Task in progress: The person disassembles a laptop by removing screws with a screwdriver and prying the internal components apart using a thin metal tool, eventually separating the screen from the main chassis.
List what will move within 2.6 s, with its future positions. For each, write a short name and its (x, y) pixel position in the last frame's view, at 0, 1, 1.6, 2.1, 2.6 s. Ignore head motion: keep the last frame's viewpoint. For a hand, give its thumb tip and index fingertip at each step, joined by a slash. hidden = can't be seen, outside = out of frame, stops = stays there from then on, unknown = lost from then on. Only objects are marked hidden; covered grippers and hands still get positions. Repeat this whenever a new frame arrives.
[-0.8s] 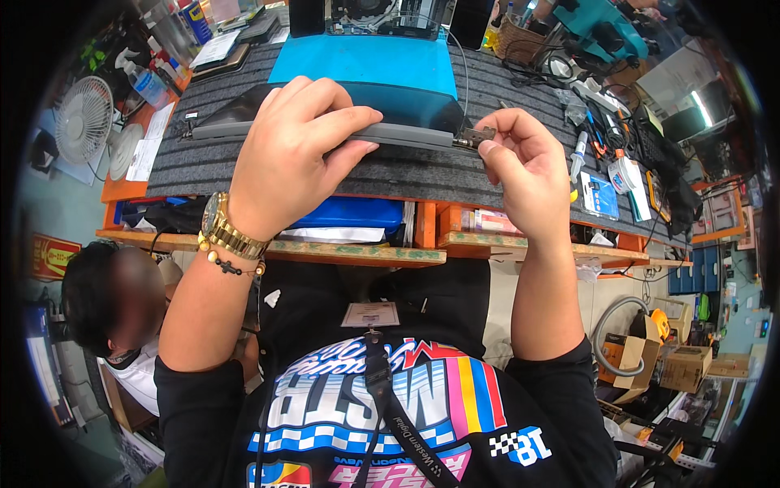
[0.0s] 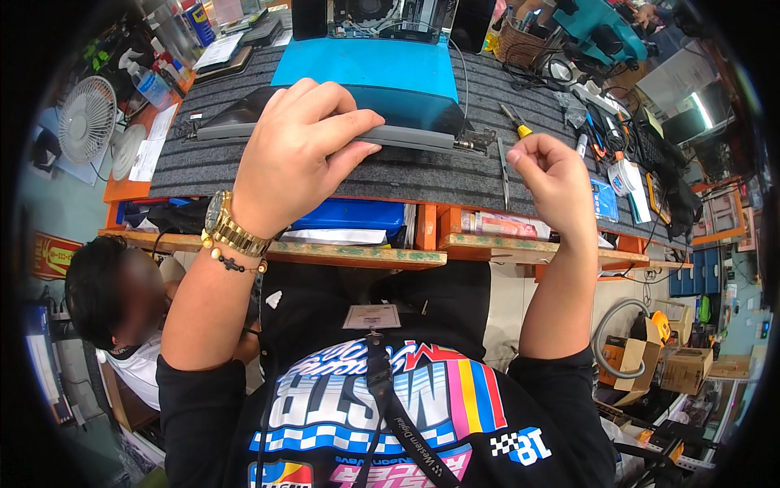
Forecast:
laptop screen assembly: (351, 115) (344, 116) (346, 114) (327, 139) (355, 108)
left hand: (366, 149)/(374, 121) (366, 149)/(371, 125) (365, 148)/(369, 122) (287, 164)/(324, 166) (299, 188)/(342, 175)
right hand: (510, 154)/(515, 161) (440, 157)/(443, 133) (440, 156)/(441, 133) (421, 209)/(423, 189) (433, 249)/(409, 218)

